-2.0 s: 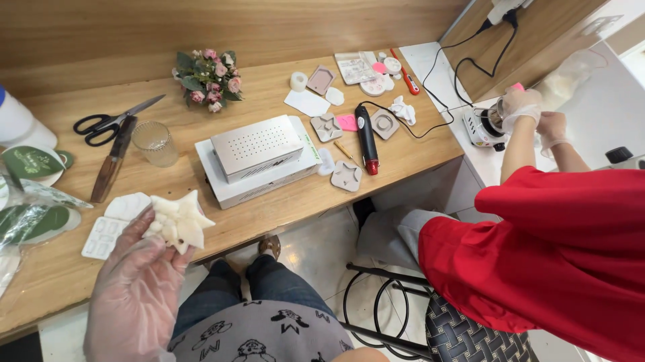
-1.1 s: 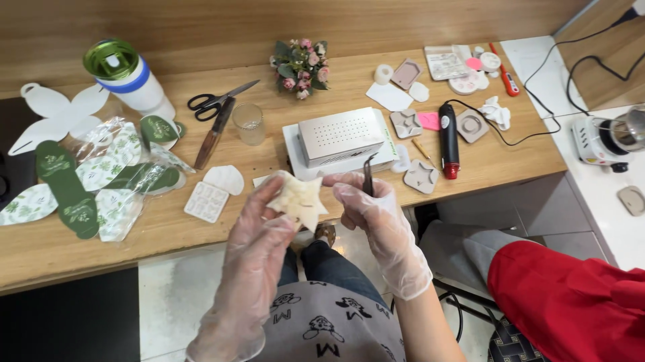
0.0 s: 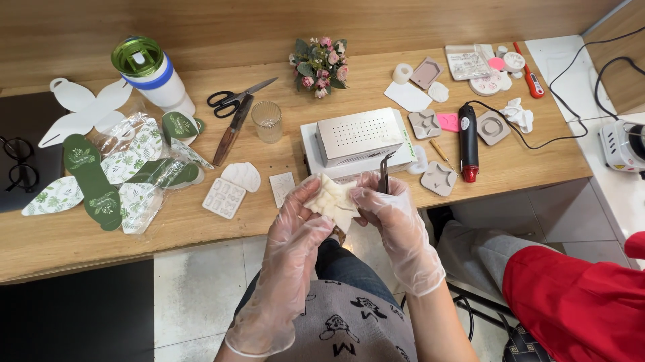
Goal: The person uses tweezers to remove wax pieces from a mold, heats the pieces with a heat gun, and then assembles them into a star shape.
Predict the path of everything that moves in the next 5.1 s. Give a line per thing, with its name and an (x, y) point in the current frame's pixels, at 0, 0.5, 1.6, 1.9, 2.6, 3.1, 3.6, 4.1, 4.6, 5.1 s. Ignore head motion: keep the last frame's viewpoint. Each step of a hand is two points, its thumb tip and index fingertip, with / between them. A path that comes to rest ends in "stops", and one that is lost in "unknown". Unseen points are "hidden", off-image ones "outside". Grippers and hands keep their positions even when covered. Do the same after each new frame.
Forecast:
white wax star: (335, 201) (330, 200) (317, 177) (316, 171) (315, 170) (326, 167) (333, 181) (334, 184) (329, 171) (324, 170)
curved metal tweezers: (384, 175) (417, 183) (367, 186) (367, 188) (364, 196) (375, 175) (376, 176) (383, 189) (371, 194) (366, 193)
left hand: (328, 228)/(321, 184) (302, 214)/(313, 181) (307, 206)/(307, 163) (300, 196)/(310, 157) (300, 199)/(309, 158) (280, 174)/(311, 157) (284, 187)/(324, 162) (297, 194)/(324, 169) (307, 196)/(321, 160) (304, 195)/(319, 161)
right hand: (357, 195)/(361, 189) (429, 159)/(384, 170) (369, 201)/(375, 183) (367, 196)/(374, 193) (359, 197)/(361, 192) (365, 189)/(358, 172) (378, 186)/(361, 176) (375, 199)/(378, 185) (366, 197)/(369, 191) (363, 196)/(362, 188)

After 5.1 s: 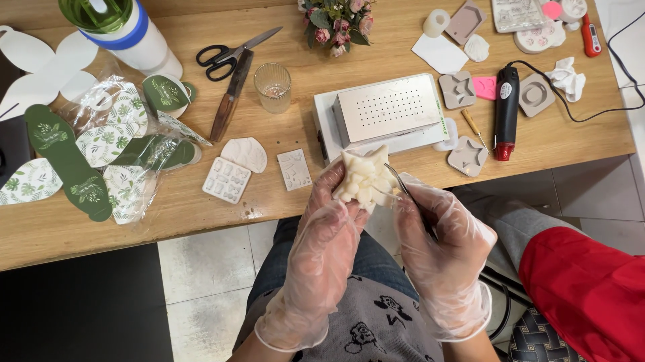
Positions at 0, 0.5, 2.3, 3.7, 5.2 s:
white wax star: (365, 178) (365, 178) (375, 105) (391, 121) (391, 121)
curved metal tweezers: (410, 198) (413, 199) (479, 206) (410, 208) (416, 235)
left hand: (342, 216)/(353, 158) (341, 214)/(351, 162) (396, 84)/(366, 95) (406, 210)/(411, 205) (399, 217)/(402, 208)
right hand: (406, 202)/(406, 192) (406, 202)/(408, 192) (484, 198)/(462, 191) (407, 225)/(405, 206) (429, 225)/(402, 253)

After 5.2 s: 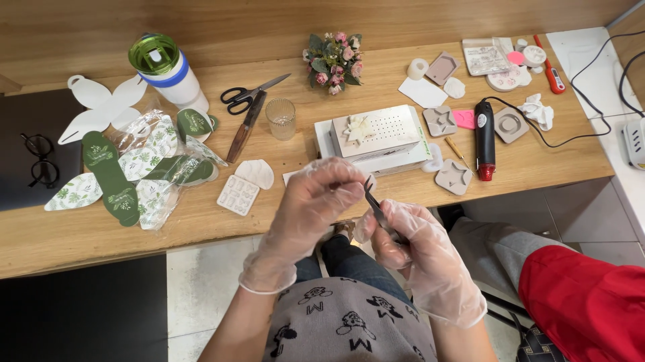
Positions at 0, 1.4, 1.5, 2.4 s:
curved metal tweezers: (380, 213) (412, 233) (416, 234) (308, 192)
left hand: (360, 192)/(363, 186) (346, 193)/(361, 191) (342, 196)/(353, 199) (293, 190)/(295, 193)
right hand: (390, 205)/(370, 229) (404, 219)/(381, 243) (408, 219)/(382, 241) (341, 235)/(342, 202)

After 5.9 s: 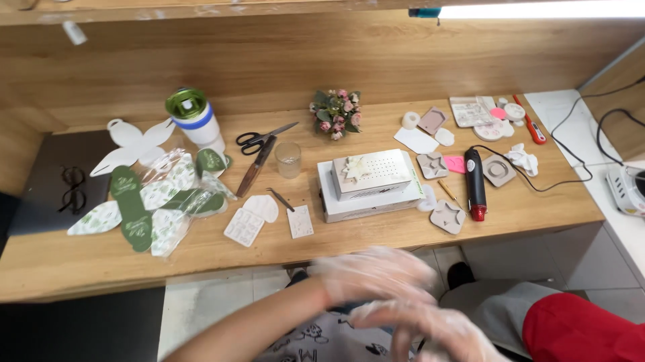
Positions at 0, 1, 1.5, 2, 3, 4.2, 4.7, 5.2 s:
white wax star: (356, 169) (347, 167) (345, 190) (331, 200) (263, 208) (242, 147) (75, 230) (157, 175)
left hand: (409, 292)/(419, 275) (316, 175)/(321, 176) (316, 207)/(338, 210) (295, 197)/(318, 202) (224, 214)/(246, 223) (199, 162)/(216, 168) (19, 266)/(59, 259) (113, 194)/(138, 193)
right hand: outside/(370, 323) (358, 193)/(358, 149) (354, 217)/(361, 173) (354, 220)/(375, 171) (323, 225)/(317, 201) (396, 184)/(389, 172) (311, 172)/(308, 165) (366, 166)/(361, 158)

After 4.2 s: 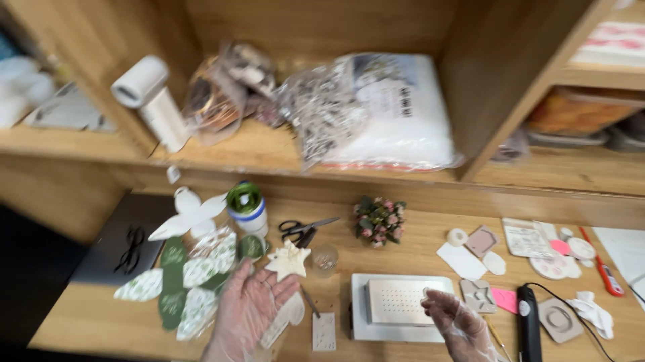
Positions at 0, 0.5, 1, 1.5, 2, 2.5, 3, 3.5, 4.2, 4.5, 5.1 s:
white wax star: (288, 260) (124, 316) (208, 272) (297, 267) (359, 281) (265, 276) (155, 281) (133, 303) (316, 289) (380, 304) (409, 323)
partly folded green leaf-print paper box: (252, 247) (252, 247) (252, 247) (252, 247) (252, 247) (252, 247) (252, 247) (265, 242) (418, 273) (406, 276) (406, 274)
left hand: (245, 261)/(259, 276) (64, 342)/(99, 344) (162, 279)/(183, 284) (258, 259)/(272, 273) (326, 266)/(343, 275) (226, 269)/(244, 274) (113, 280)/(128, 289) (88, 302)/(109, 309) (282, 268)/(288, 274) (349, 284)/(368, 294) (381, 292)/(397, 303)
right hand: (435, 314)/(429, 298) (349, 288)/(346, 277) (407, 294)/(402, 282) (439, 319)/(437, 310) (480, 360)/(478, 356) (439, 326)/(438, 315) (289, 298)/(284, 294) (271, 249)/(268, 255) (412, 297)/(419, 292) (395, 299)/(398, 293) (428, 357)/(423, 295)

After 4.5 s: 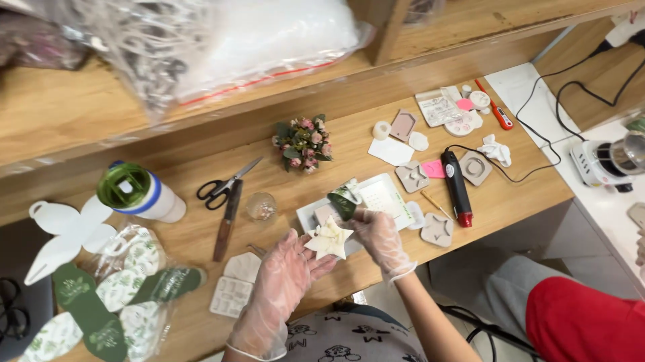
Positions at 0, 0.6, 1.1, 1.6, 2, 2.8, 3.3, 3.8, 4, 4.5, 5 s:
white wax star: (330, 239) (362, 242) (363, 250) (369, 243) (369, 251) (354, 223) (359, 228) (362, 219) (357, 221) (348, 224) (348, 219)
left hand: (291, 235)/(315, 234) (326, 227)/(345, 228) (339, 225)/(346, 233) (337, 228)/(350, 234) (348, 214)/(360, 227) (326, 209)/(342, 209) (334, 215)/(347, 216) (350, 206)/(319, 164) (344, 204)/(323, 166) (341, 208)/(326, 171) (342, 207)/(323, 172)
right hand: (344, 225)/(344, 218) (387, 266)/(367, 212) (379, 269)/(366, 237) (374, 263)/(373, 227) (387, 265)/(368, 232) (378, 232)/(369, 226) (378, 236)/(372, 235) (383, 224)/(381, 228) (377, 223)/(375, 226) (366, 227)/(360, 224) (367, 223)/(360, 203)

